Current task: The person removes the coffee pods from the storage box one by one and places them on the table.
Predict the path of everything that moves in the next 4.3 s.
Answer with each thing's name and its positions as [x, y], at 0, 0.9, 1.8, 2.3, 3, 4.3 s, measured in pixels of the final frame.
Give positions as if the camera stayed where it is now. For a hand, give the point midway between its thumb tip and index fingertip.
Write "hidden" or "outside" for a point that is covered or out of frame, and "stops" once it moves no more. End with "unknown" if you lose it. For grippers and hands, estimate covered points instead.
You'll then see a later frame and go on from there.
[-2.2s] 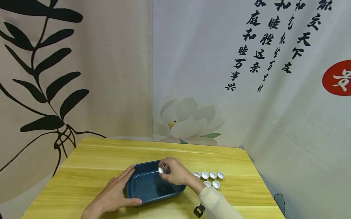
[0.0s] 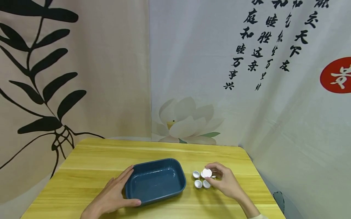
small white coffee pod: [207, 173] [226, 175] [226, 181] stops
right hand: [201, 173] [220, 174] [221, 182] [219, 183] [218, 183] [220, 180]

